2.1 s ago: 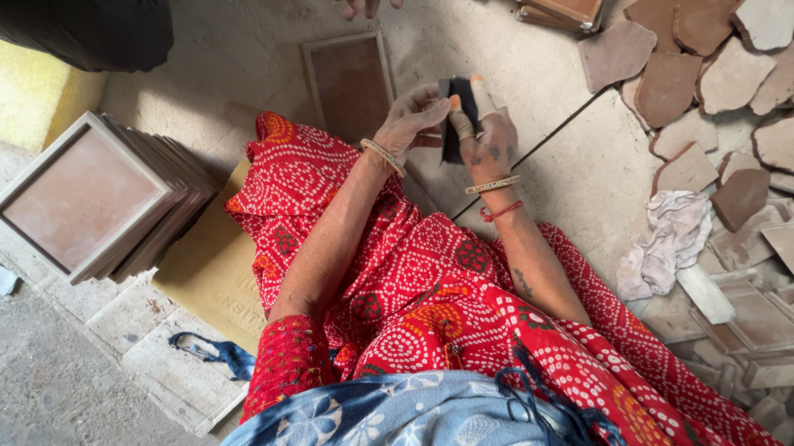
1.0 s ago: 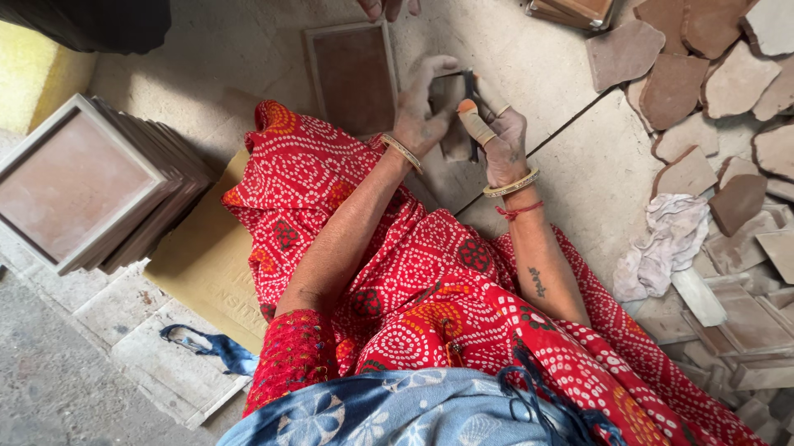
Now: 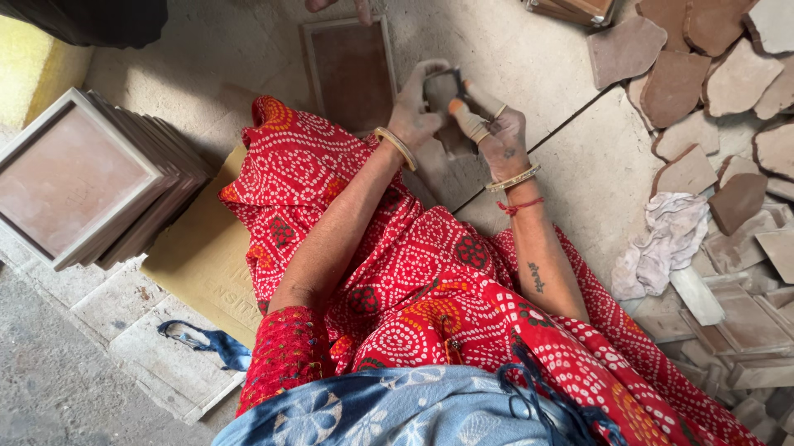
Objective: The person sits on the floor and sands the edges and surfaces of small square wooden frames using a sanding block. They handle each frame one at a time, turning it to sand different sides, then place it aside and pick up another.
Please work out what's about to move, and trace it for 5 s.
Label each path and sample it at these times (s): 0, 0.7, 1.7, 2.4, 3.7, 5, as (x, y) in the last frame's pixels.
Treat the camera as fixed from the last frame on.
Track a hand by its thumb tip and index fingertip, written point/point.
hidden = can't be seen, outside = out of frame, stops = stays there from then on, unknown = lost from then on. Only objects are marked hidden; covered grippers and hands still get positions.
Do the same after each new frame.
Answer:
black sanding block: (452, 107) (459, 119) (479, 144) (512, 105) (529, 87) (474, 106)
square brown frame with pale rim: (350, 73) (350, 73) (360, 82) (436, 82) (476, 57) (460, 128)
left hand: (447, 115)/(443, 66) (448, 99)/(458, 91) (332, 46)/(303, 31) (421, 61)/(414, 47) (464, 82)/(465, 59) (477, 130)/(467, 114)
right hand: (462, 113)/(464, 83) (444, 140)/(462, 101) (468, 142)/(464, 140) (501, 112)/(507, 98) (520, 97)/(528, 68) (462, 126)/(480, 80)

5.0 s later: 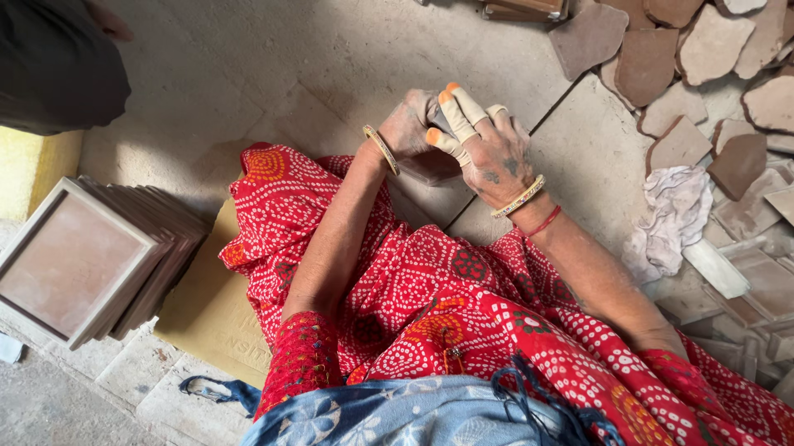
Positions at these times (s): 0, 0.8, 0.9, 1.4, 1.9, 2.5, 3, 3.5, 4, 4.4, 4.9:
black sanding block: (447, 121) (448, 125) (453, 131) (444, 130) (438, 117) (437, 123) (431, 123) (444, 135) (445, 143) (451, 160) (445, 155)
left hand: (458, 141)/(445, 127) (458, 145)/(442, 131) (454, 145)/(438, 128) (455, 145)/(447, 128) (461, 145)/(456, 118) (456, 148)/(446, 135) (454, 151)/(444, 137) (448, 155)/(445, 139) (451, 154)/(446, 127) (434, 158)/(438, 149) (442, 168)/(450, 152)
right hand: (439, 142)/(448, 95) (447, 146)/(453, 100) (454, 149)/(458, 104) (443, 144)/(445, 101) (447, 144)/(448, 96) (442, 149)/(446, 102) (438, 146)/(441, 102) (458, 160)/(450, 111) (456, 166)/(453, 117) (453, 178)/(457, 134) (454, 175)/(455, 142)

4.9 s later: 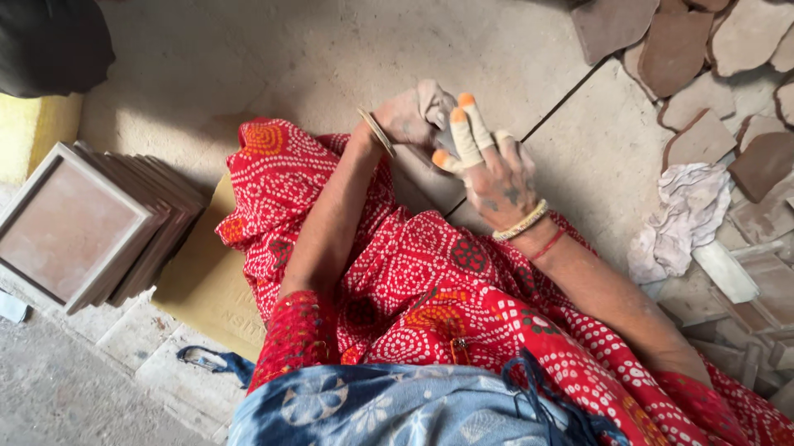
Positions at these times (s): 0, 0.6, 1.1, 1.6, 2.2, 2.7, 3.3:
black sanding block: (452, 139) (457, 136) (437, 112) (448, 122) (489, 147) (466, 132) (465, 128)
left hand: (448, 153)/(457, 136) (452, 152)/(453, 133) (462, 136)/(463, 112) (456, 134)/(453, 114) (458, 143)/(455, 124) (445, 133)/(443, 124) (463, 140)/(452, 133)
right hand: (460, 160)/(462, 126) (459, 159)/(462, 123) (439, 136)/(454, 109) (456, 140)/(461, 94) (487, 157)/(492, 124) (465, 148)/(471, 102) (464, 149)/(473, 102)

